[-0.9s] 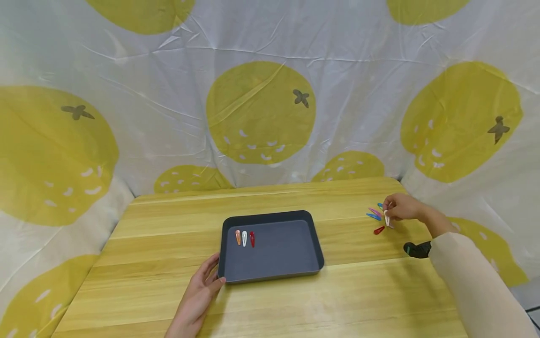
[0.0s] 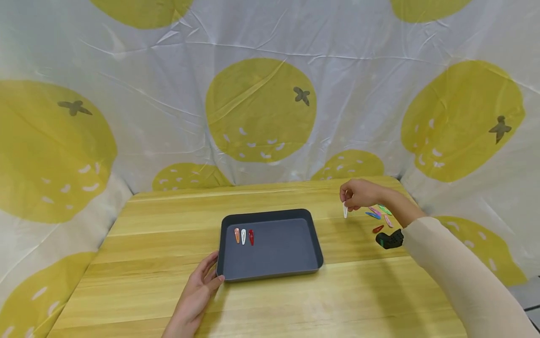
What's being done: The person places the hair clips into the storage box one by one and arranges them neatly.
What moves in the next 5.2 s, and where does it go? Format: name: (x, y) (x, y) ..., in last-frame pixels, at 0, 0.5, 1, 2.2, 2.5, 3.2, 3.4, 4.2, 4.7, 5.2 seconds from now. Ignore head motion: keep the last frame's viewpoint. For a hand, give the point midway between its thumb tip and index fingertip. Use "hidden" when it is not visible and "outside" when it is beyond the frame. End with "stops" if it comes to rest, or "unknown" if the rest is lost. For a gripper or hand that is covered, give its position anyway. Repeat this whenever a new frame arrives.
white hair clip: (345, 211) (324, 212) (299, 219) (260, 237) stops
right hand: (339, 205) (318, 205) (293, 212) (253, 231) (252, 232) (251, 232) (252, 231) (265, 216) (290, 206) (314, 202)

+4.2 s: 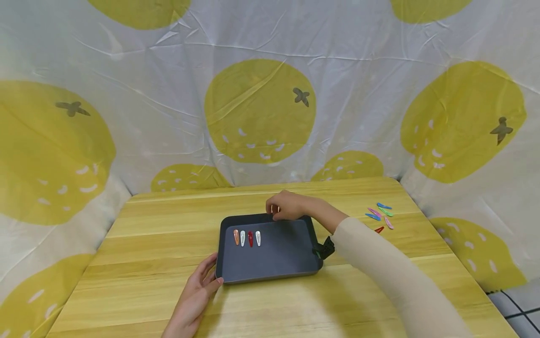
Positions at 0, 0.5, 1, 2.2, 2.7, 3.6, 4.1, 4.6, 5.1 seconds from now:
red hair clip: (379, 229) (379, 229) (379, 229) (379, 229) (379, 229) (373, 228) (363, 220) (346, 217) (333, 216)
right hand: (264, 218) (289, 207) (314, 203) (367, 223) (372, 232) (367, 226) (358, 218) (342, 214) (329, 213)

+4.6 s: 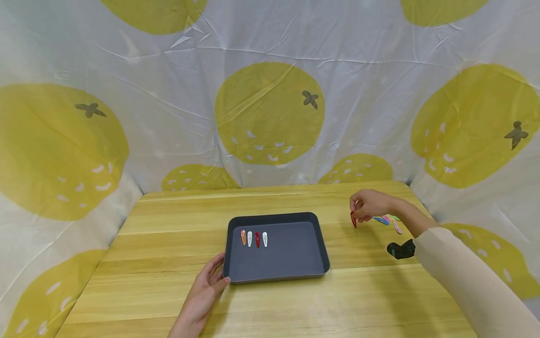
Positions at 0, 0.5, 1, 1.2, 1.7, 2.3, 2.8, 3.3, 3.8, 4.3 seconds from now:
red hair clip: (354, 220) (341, 218) (321, 218) (311, 218) (287, 226) (274, 238) stops
right hand: (350, 217) (337, 215) (315, 214) (305, 215) (282, 222) (269, 233) (265, 233) (265, 235) (267, 230) (288, 218)

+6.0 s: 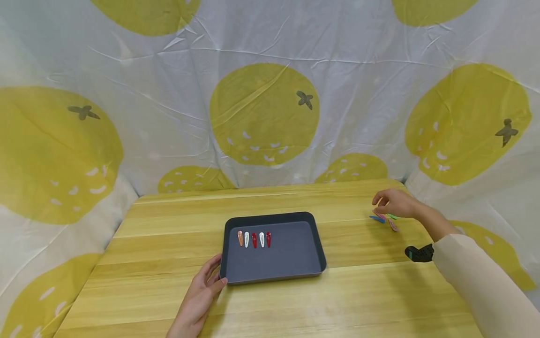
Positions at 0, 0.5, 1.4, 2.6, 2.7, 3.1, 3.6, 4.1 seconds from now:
light pink hair clip: (392, 225) (392, 225) (392, 224) (388, 218) (386, 216) (371, 207) (350, 206) (331, 210)
right hand: (368, 209) (377, 214) (389, 227) (386, 220) (384, 217) (367, 208) (345, 203) (329, 206)

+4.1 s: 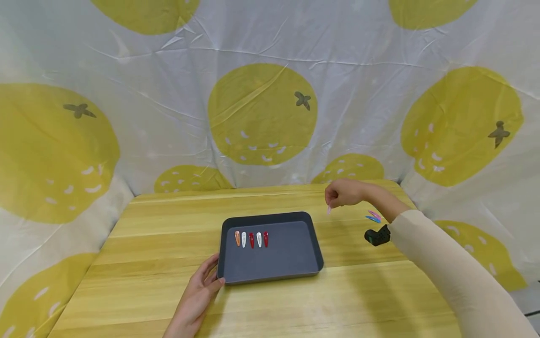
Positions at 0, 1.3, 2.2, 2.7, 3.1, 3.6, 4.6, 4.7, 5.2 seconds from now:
light pink hair clip: (328, 210) (280, 230) (274, 240) stops
right hand: (326, 206) (273, 227) (267, 237) (267, 236) (271, 229) (285, 219) (321, 203) (326, 201) (345, 197)

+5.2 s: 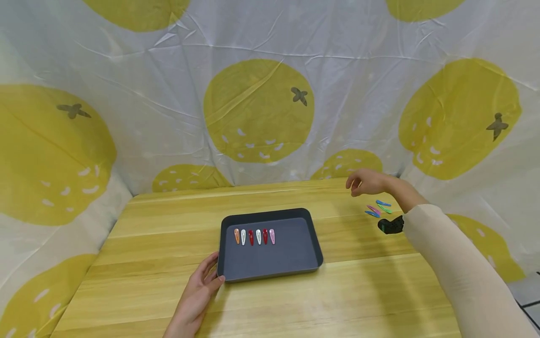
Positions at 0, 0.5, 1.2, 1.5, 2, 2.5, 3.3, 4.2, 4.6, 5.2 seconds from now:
blue hair clip: (372, 214) (372, 214) (370, 214) (370, 214) (371, 212) (370, 207) (352, 200) (324, 203) (311, 210) (297, 216)
right hand: (344, 193) (360, 200) (369, 216) (369, 217) (370, 216) (371, 210) (351, 204) (321, 205) (305, 207) (289, 212)

